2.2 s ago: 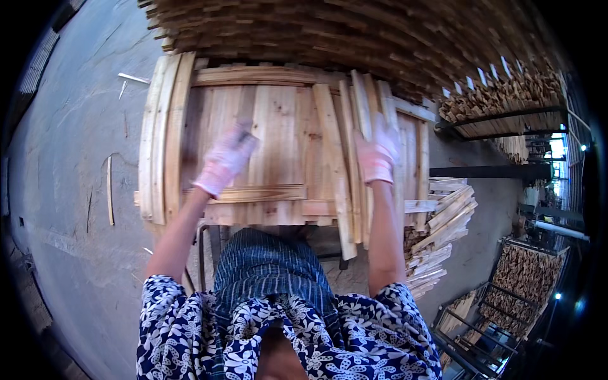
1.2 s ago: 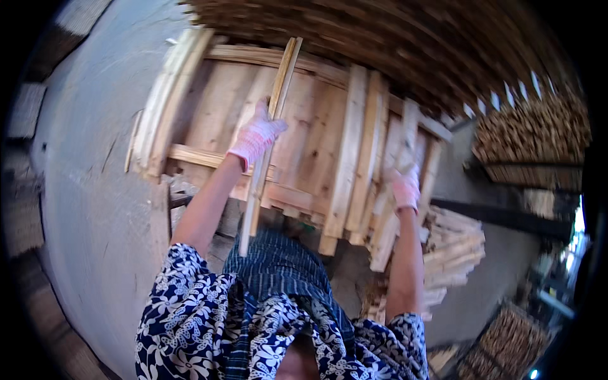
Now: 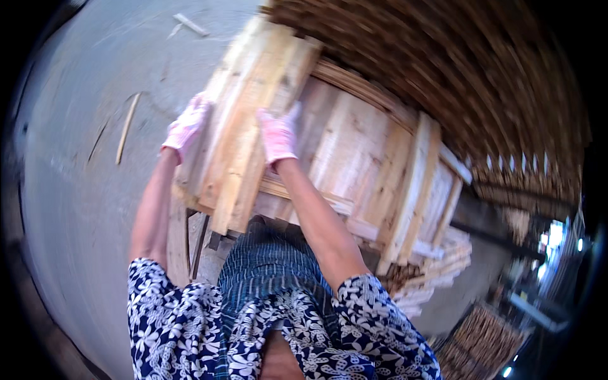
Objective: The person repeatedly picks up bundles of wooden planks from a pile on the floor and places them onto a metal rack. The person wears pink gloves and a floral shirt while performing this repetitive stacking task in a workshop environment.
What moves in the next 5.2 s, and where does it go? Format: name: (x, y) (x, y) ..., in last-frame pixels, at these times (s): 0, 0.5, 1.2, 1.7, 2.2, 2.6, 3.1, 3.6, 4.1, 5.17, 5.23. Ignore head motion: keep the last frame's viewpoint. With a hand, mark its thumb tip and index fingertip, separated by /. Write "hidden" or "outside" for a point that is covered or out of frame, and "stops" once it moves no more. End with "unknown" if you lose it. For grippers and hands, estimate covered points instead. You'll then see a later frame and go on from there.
small bunch of wooden planks: (269, 133) (236, 126) stops
bunch of mixed-width wooden planks: (413, 192) (420, 202) (394, 189) (324, 155) (315, 152) (316, 152) (270, 139) (284, 143) (282, 137) stops
left hand: (207, 103)/(199, 96) (352, 171)/(348, 160) (379, 171)/(352, 161) (299, 151)/(291, 119) (297, 144)/(296, 114) (295, 159)/(297, 125) (189, 96)/(181, 95) (192, 100)/(180, 97) (181, 104)/(172, 100) (425, 263)/(422, 248) (425, 263)/(422, 247)
right hand: (260, 111)/(299, 105) (414, 182)/(436, 177) (382, 173)/(382, 161) (320, 142)/(356, 133) (326, 150)/(355, 129) (328, 149)/(357, 131) (274, 120)/(309, 111) (307, 124)/(324, 117) (339, 101)/(346, 83) (416, 285)/(423, 290) (420, 287)/(426, 292)

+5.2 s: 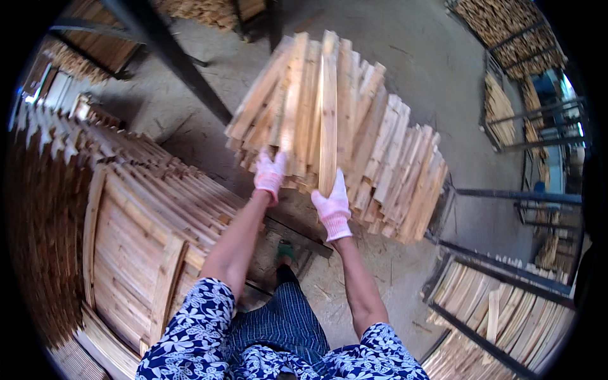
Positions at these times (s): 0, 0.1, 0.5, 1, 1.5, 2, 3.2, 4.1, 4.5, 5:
bundle of tan wooden planks: (313, 112) (323, 113) (325, 110) (324, 120) (317, 167) (307, 237) (118, 275) (118, 279) (129, 255) (133, 260)
reddish wooden plank: hidden hidden hidden hidden hidden hidden hidden (126, 353) (112, 324) (116, 320)
left hand: (284, 153)/(264, 149) (289, 150)/(266, 147) (313, 155)/(285, 148) (313, 188)/(288, 176) (306, 205)/(295, 198) (312, 265)/(291, 239) (126, 333)/(113, 330) (127, 331)/(117, 327) (105, 291)/(97, 283) (122, 295)/(107, 286)
right hand: (315, 182)/(340, 161) (325, 172)/(348, 151) (344, 146)/(358, 150) (328, 177)/(342, 166) (328, 192)/(315, 192) (324, 255)/(320, 251) (133, 295)/(130, 264) (133, 322)/(128, 303) (132, 244)/(110, 213) (149, 261)/(131, 233)

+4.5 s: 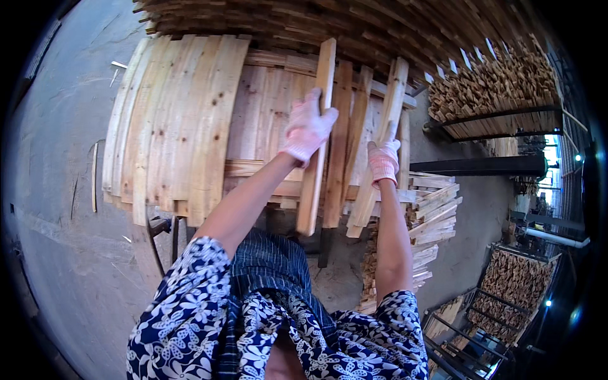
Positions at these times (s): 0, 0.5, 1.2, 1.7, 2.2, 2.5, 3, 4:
bundle of tan wooden planks: (377, 150) (378, 156) (371, 147) (369, 144) (351, 158) (297, 144) (272, 135) (274, 122)
reddish wooden plank: (317, 138) (291, 131) (239, 127) stops
left hand: (333, 117)/(314, 93) (295, 124)/(286, 96) (149, 108)/(139, 98) (109, 144)/(112, 144) (108, 151)/(110, 143) (112, 150)/(114, 142) (115, 144)/(111, 141) (278, 233)/(284, 222)
right hand: (374, 145)/(398, 126) (366, 165)/(389, 148) (262, 123)/(281, 105) (356, 127)/(376, 108) (338, 149)/(363, 131) (288, 132)/(308, 109) (274, 108)/(292, 94) (293, 110)/(296, 104)

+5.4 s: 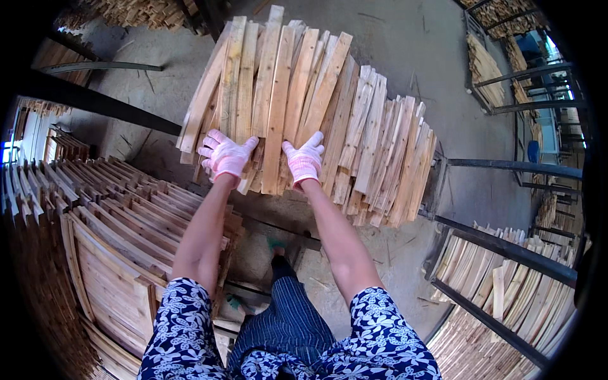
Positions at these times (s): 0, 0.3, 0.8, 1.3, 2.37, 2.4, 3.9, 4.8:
bundle of yellowish wooden planks: (271, 100) (286, 97) (286, 93) (288, 118) (310, 216) (312, 216) (158, 224) (161, 217)
left hand: (251, 139)/(210, 130) (262, 142)/(226, 134) (272, 137)/(249, 132) (274, 163)/(250, 154) (307, 258)/(275, 228) (306, 259)/(275, 228) (137, 270)/(123, 265) (139, 262)/(126, 254)
right hand: (289, 143)/(326, 136) (293, 149)/(317, 140) (290, 155)/(321, 142) (296, 155)/(312, 149) (339, 249)/(326, 239) (340, 249)/(326, 238) (157, 267)/(157, 231) (156, 250)/(136, 217)

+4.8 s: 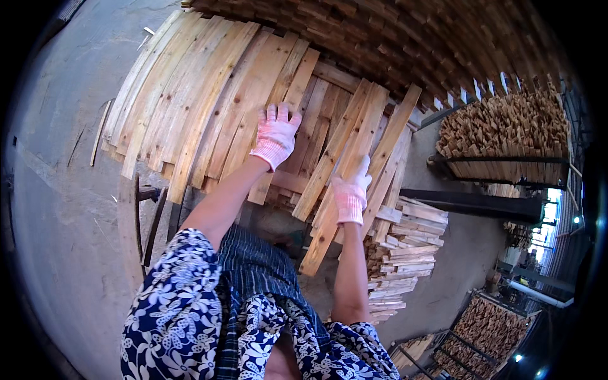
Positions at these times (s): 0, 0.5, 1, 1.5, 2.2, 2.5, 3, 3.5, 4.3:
bundle of yellowish wooden planks: (350, 169) (321, 150) (343, 154) (357, 165) (348, 159) (331, 149) (320, 140) stops
tan wooden plank: (385, 157) (385, 157) (385, 157) (385, 157) (385, 157) (385, 157) (383, 190) (340, 161) hidden
left hand: (289, 134)/(295, 115) (232, 112)/(226, 92) (228, 122)/(224, 101) (346, 156)/(335, 123) (315, 139)/(315, 113) (313, 130)/(313, 113) (316, 140)/(317, 121) (369, 134)/(375, 121) (406, 186)/(421, 183)
right hand: (334, 176)/(369, 158) (307, 133)/(330, 116) (331, 115)/(346, 99) (368, 163)/(393, 149) (330, 154)/(355, 137) (324, 149)/(345, 129) (367, 192)/(386, 178) (327, 141)/(337, 132) (386, 248)/(390, 270)

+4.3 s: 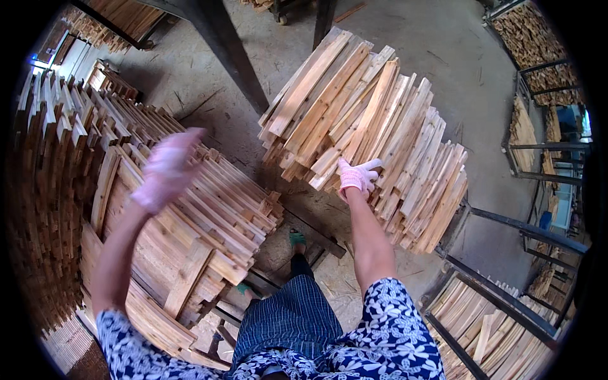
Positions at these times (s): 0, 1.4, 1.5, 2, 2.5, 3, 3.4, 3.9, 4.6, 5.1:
bundle of pinkish wooden planks: (372, 123) (368, 158) (359, 185) (356, 216) (150, 244) (148, 251) (146, 250) (162, 241) (145, 241) (140, 243)
few thin wooden slats: hidden hidden hidden hidden hidden (120, 298) (124, 317) stops
left hand: (196, 165)/(197, 131) (353, 211)/(338, 187) (352, 237)/(338, 222) (374, 284)/(354, 262) (242, 334)/(215, 283) (172, 339)/(156, 328) (161, 322)/(147, 312) (161, 263)/(139, 256) (124, 309)/(113, 305) (131, 320)/(120, 314)
right hand: (342, 162)/(383, 165) (356, 210)/(366, 201) (352, 247)/(353, 228) (381, 235)/(366, 225) (186, 278)/(186, 234) (167, 269)/(145, 252) (164, 264)/(149, 245) (179, 240)/(161, 200) (148, 255)/(133, 226) (141, 303)/(126, 284)

